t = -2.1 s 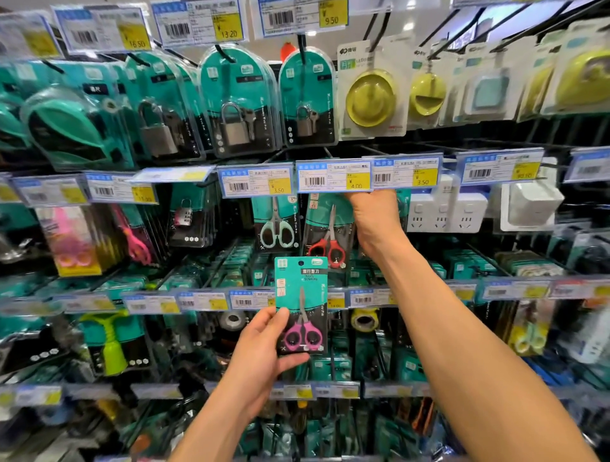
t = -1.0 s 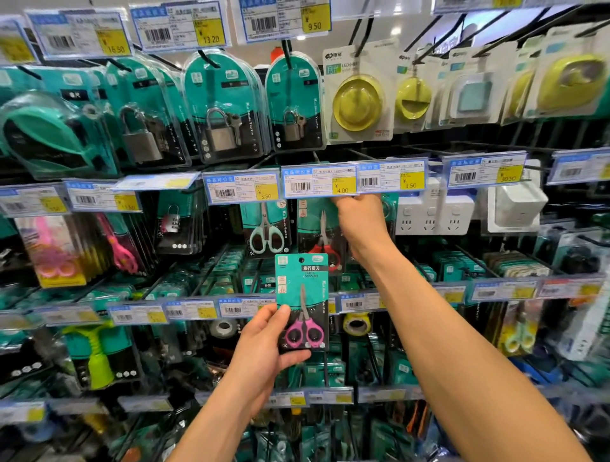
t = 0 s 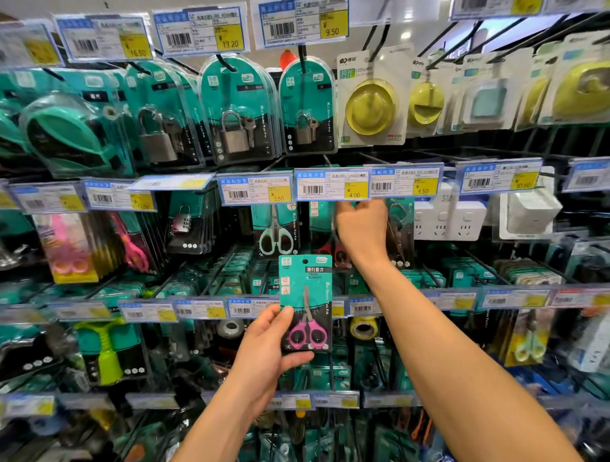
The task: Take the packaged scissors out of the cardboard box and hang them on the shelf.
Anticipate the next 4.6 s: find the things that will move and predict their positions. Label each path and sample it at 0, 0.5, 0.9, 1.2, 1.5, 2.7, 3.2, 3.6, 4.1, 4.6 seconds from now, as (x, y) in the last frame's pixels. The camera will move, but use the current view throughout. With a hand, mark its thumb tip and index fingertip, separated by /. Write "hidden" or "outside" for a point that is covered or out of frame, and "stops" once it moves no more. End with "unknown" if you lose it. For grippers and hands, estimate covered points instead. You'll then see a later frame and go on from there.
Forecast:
packaged pink-handled scissors: (306, 303) (304, 295) (301, 289) (319, 284) (333, 254) (328, 229) (329, 215) (325, 222) stops
left hand: (292, 309)/(302, 308) (290, 301)/(301, 301) (287, 295)/(297, 297) (305, 286)/(315, 286) (314, 280)/(318, 274) (309, 249)/(313, 248) (312, 249)/(312, 239) (314, 285)/(308, 269) (370, 451)/(369, 410) outside
right hand: (338, 197)/(345, 219) (337, 201)/(340, 210) (348, 229)/(347, 207) (317, 248)/(318, 242) (331, 215)/(331, 211) (322, 247)/(339, 215) (323, 249)/(318, 215) (325, 288)/(321, 252) (404, 456)/(397, 395) outside

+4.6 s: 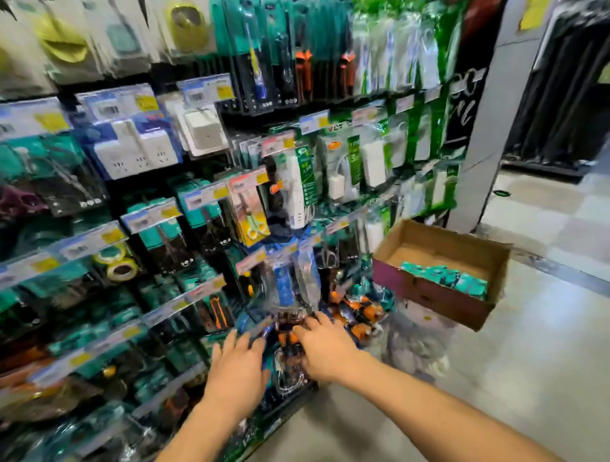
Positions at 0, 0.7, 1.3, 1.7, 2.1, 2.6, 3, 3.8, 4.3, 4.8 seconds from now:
packaged pink-handled scissors: hidden hidden (434, 276) (434, 276) (429, 281) (435, 275) (439, 251) (381, 246) (310, 287) (152, 321)
packaged red-handled scissors: hidden hidden (415, 268) (415, 268) (413, 271) (413, 264) (413, 231) (352, 251) (279, 305) (71, 364)
left hand: (270, 363)/(262, 332) (443, 308)/(430, 291) (434, 262)/(426, 253) (415, 271)/(409, 267) (420, 282)/(399, 270) (421, 274)/(399, 262) (427, 238)/(404, 232) (371, 261)/(343, 245) (305, 317)/(268, 304) (122, 369)/(48, 356)
right hand: (303, 357)/(298, 324) (488, 308)/(477, 291) (478, 281)/(475, 266) (454, 278)/(453, 275) (432, 275)/(440, 270) (437, 264)/(434, 262) (435, 237)/(433, 231) (375, 224)/(374, 218) (297, 255)/(300, 253) (128, 277)/(130, 272)

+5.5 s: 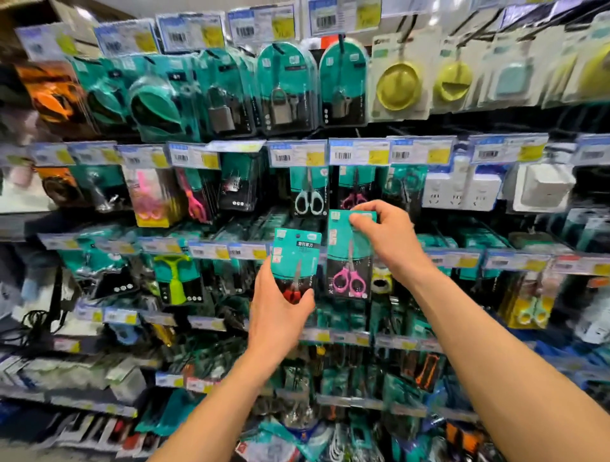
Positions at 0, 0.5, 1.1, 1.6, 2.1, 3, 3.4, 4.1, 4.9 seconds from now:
packaged pink-handled scissors: (349, 254) (347, 217) (350, 196) (356, 193) (355, 191) (354, 183) (355, 177) hidden hidden
packaged red-handled scissors: (295, 270) (306, 247) (314, 234) (321, 235) (326, 235) (326, 227) (339, 226) (357, 198) (356, 196)
left hand: (313, 289)/(285, 257) (321, 267)/(293, 237) (328, 254)/(302, 221) (334, 255)/(308, 220) (340, 254)/(313, 220) (342, 246)/(313, 215) (356, 247)/(329, 213) (351, 234)/(334, 199) (343, 227)/(334, 200)
right hand: (349, 216)/(350, 215) (350, 181)/(352, 177) (359, 167)/(359, 158) (367, 167)/(363, 166) (365, 159)/(362, 162) (365, 190)/(370, 164) (348, 201)/(344, 201) (362, 164)/(360, 163) (368, 158)/(365, 165)

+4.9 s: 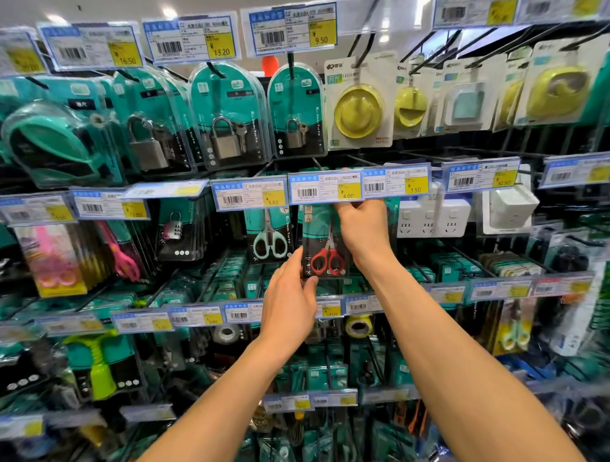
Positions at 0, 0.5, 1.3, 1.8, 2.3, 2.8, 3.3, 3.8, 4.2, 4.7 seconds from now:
left hand: (314, 274)/(299, 243) (316, 274)/(308, 243) (309, 263)/(309, 257) (304, 264)/(304, 268) (330, 342)/(319, 301) outside outside outside outside outside
right hand: (335, 193)/(332, 201) (334, 202)/(327, 202) (324, 200)/(331, 209) (309, 261)/(324, 222) (343, 339)/(335, 294) outside outside outside outside outside

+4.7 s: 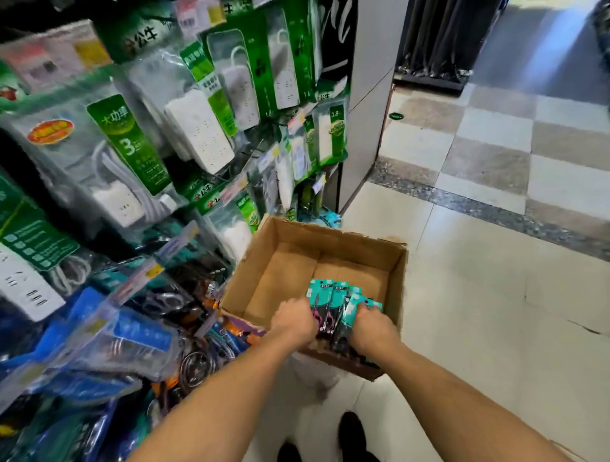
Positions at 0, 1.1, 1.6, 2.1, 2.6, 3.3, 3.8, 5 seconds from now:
packaged blue-handled scissors: (334, 309) (346, 302) (312, 301) (232, 380) outside hidden hidden hidden
packaged pink-handled scissors: (318, 302) (311, 293) (256, 287) (141, 423) outside hidden hidden hidden
left hand: (315, 319)/(307, 311) (323, 309)/(296, 294) (275, 312)/(240, 285) (188, 441)/(120, 419) outside unknown
right hand: (353, 329)/(362, 305) (343, 307)/(361, 278) (313, 281)/(310, 279) (215, 345)/(206, 344) outside unknown

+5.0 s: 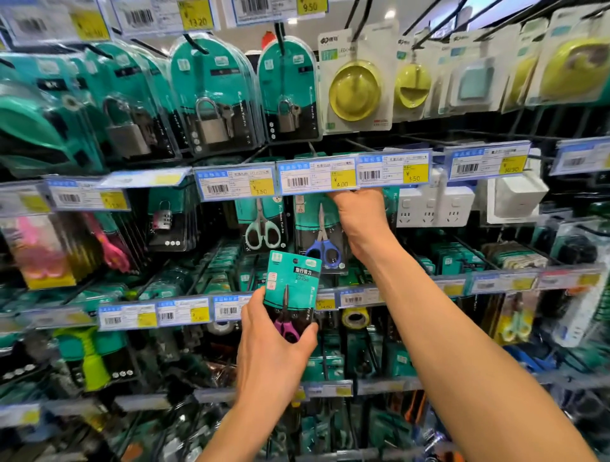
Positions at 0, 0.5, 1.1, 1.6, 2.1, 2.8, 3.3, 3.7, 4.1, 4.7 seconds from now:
packaged blue-handled scissors: (320, 231) (320, 231) (323, 230) (315, 213) (307, 213) (320, 207) hidden hidden hidden hidden
packaged pink-handled scissors: (290, 298) (295, 294) (291, 289) (292, 284) (289, 281) (310, 267) (325, 236) (322, 226) (321, 226) (315, 226)
left hand: (319, 322)/(266, 283) (324, 318)/(268, 278) (320, 314)/(266, 274) (323, 309)/(269, 270) (318, 307)/(265, 267) (338, 293)/(284, 255) (329, 277)/(301, 238) (314, 267)/(296, 231) (316, 265)/(295, 231) (307, 263)/(314, 254)
right hand: (323, 196)/(319, 189) (322, 182)/(330, 196) (333, 194)/(330, 210) (324, 197)/(319, 197) (318, 191)/(320, 192) (325, 230)/(326, 217) (329, 194)/(326, 191) (325, 190)/(322, 189) (328, 193)/(322, 193) (326, 194)/(324, 194)

